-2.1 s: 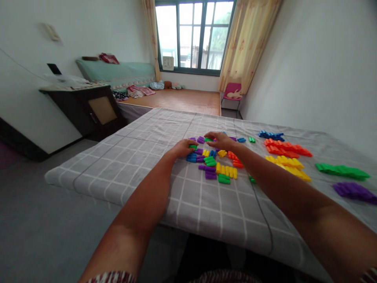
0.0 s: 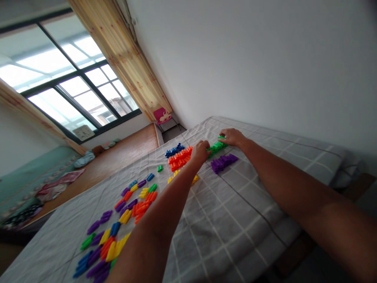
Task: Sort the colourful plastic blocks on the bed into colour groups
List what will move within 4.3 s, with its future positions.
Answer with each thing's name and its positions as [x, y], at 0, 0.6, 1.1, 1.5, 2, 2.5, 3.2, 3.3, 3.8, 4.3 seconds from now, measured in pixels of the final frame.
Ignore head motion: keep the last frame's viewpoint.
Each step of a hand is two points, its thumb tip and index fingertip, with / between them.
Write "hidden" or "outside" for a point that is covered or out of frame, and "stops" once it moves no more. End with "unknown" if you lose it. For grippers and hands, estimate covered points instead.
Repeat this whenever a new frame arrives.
green plastic block: [120, 268] [120, 268] [120, 268] [120, 268] [122, 268] [124, 258] [207, 145] [210, 144] [211, 146] hidden
green plastic block: [158, 226] [158, 226] [158, 226] [158, 226] [161, 226] [188, 147] [217, 140] [217, 140] [218, 137] hidden
left hand: [211, 152]/[209, 149] [202, 151]/[201, 151] [106, 216]/[110, 213] [96, 264]/[107, 252] outside/[129, 262] [112, 272]/[128, 252] [208, 149]/[205, 143] [212, 148]/[208, 142] [215, 149]/[210, 144] [177, 145]/[177, 145]
right hand: [219, 140]/[221, 137] [222, 131]/[225, 135] [204, 148]/[205, 148] [176, 170]/[177, 168] [157, 239]/[156, 231] [186, 151]/[188, 145] [216, 139]/[217, 137] [217, 139]/[217, 137] [216, 140]/[217, 138] [220, 131]/[220, 131]

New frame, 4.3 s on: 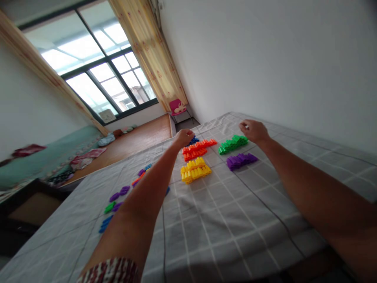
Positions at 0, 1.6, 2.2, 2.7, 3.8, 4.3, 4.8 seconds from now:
green plastic block: hidden [166, 163] [193, 143] [224, 141] hidden hidden hidden
left hand: [193, 136]/[193, 136] [169, 159]/[168, 155] [194, 147]/[192, 143] [223, 145]/[224, 139] [212, 151]/[210, 142] [163, 165]/[162, 161] [170, 167]/[176, 164]
right hand: [240, 127]/[239, 127] [236, 131]/[231, 129] [240, 129]/[237, 128] [239, 128]/[240, 135] [239, 130]/[240, 135] unknown

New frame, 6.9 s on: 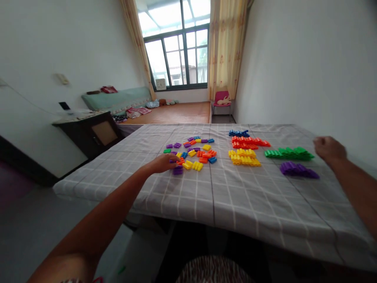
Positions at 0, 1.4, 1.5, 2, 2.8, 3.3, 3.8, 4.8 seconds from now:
orange plastic block: [203, 160] [203, 163] [208, 157] [202, 167] [252, 135] [248, 140] hidden hidden
orange plastic block: hidden [197, 154] [197, 154] [197, 154] [197, 154] [197, 154] [197, 154] [257, 142]
left hand: [178, 165]/[181, 163] [179, 147]/[184, 146] [176, 145]/[180, 144] [164, 140]/[167, 137] [163, 147]/[165, 145] stops
right hand: [307, 137]/[304, 137] [202, 166]/[202, 163] [203, 163]/[203, 159] [202, 171]/[203, 165] [247, 137]/[249, 133] [246, 144]/[242, 141] [204, 151]/[198, 151] [257, 144]/[258, 146]

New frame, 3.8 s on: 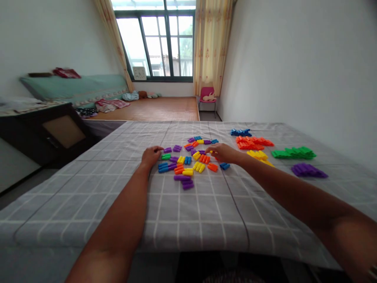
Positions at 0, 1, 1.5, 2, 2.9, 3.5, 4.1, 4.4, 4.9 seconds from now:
orange plastic block: [204, 159] [264, 142] [262, 143] hidden hidden hidden hidden hidden hidden
purple plastic block: [177, 148] [177, 148] [177, 148] [177, 148] [177, 148] [176, 149] [244, 136] [326, 146] [322, 164]
purple plastic block: [167, 150] [167, 150] [167, 150] [167, 150] [170, 150] [171, 154] [166, 151] [188, 139] [311, 151]
left hand: [160, 152]/[163, 149] [160, 151]/[163, 149] [160, 152]/[163, 150] [161, 152]/[165, 150] [167, 152]/[172, 148] [171, 157]/[175, 151] [170, 151]/[166, 147] [189, 141]/[185, 138] [314, 155]/[308, 148]
right hand: [214, 155]/[207, 155] [264, 145]/[265, 146] [262, 146]/[263, 149] [220, 146]/[218, 145] [183, 163]/[181, 164] [176, 150]/[173, 146] [245, 140]/[244, 133] [321, 146]/[326, 144] [329, 163]/[328, 163]

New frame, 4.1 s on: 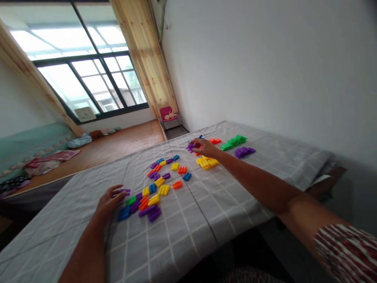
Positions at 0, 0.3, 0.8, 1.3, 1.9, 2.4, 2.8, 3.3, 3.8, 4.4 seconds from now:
purple plastic block: [191, 147] [246, 132] [254, 143] [255, 146] [255, 146] [256, 145] hidden hidden hidden hidden
purple plastic block: [125, 192] [145, 170] [235, 141] [251, 141] [249, 145] hidden hidden hidden hidden hidden
purple plastic block: [166, 176] [166, 176] [166, 176] [166, 176] [166, 176] [166, 176] [166, 176] [166, 176] [171, 174] [259, 142]
purple plastic block: [155, 176] [155, 176] [155, 176] [155, 176] [155, 176] hidden hidden hidden [148, 178] [205, 142]
left hand: [129, 191]/[125, 187] [144, 172]/[141, 170] [236, 144]/[233, 139] [253, 143]/[250, 142] [248, 143]/[248, 144] [198, 147]/[199, 146] [143, 181]/[145, 179] [152, 182]/[160, 174] [152, 180]/[151, 174] [206, 146]/[205, 140]
right hand: [193, 150]/[191, 145] [243, 133]/[246, 130] [255, 141]/[256, 141] [254, 143]/[254, 144] [257, 143]/[255, 144] [254, 150]/[251, 144] [249, 142]/[244, 141] [176, 178]/[169, 176] [174, 179]/[167, 173] [258, 144]/[253, 140]

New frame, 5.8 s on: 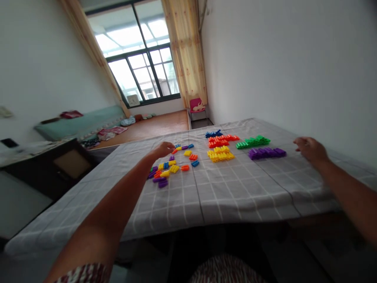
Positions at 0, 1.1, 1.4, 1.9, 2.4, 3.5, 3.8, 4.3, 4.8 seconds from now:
purple plastic block: [163, 183] [178, 168] [183, 166] [177, 170] [186, 158] [273, 133] [281, 142] [278, 146] hidden
long purple plastic block: [160, 179] [166, 172] [168, 177] [173, 169] [184, 166] [215, 145] [252, 141] [260, 147] hidden
left hand: [173, 151]/[175, 149] [162, 175]/[166, 167] [165, 171]/[164, 173] [175, 173]/[174, 168] [182, 171]/[183, 166] [215, 150]/[218, 144] [251, 145]/[254, 141] [262, 150]/[261, 144] [246, 141]/[243, 137]
right hand: [296, 139]/[292, 141] [182, 171]/[179, 169] [186, 169]/[181, 165] [178, 176]/[174, 171] [190, 161]/[183, 161] [273, 134]/[269, 131] [281, 146]/[278, 135] [280, 148]/[276, 135] [289, 138]/[289, 134]

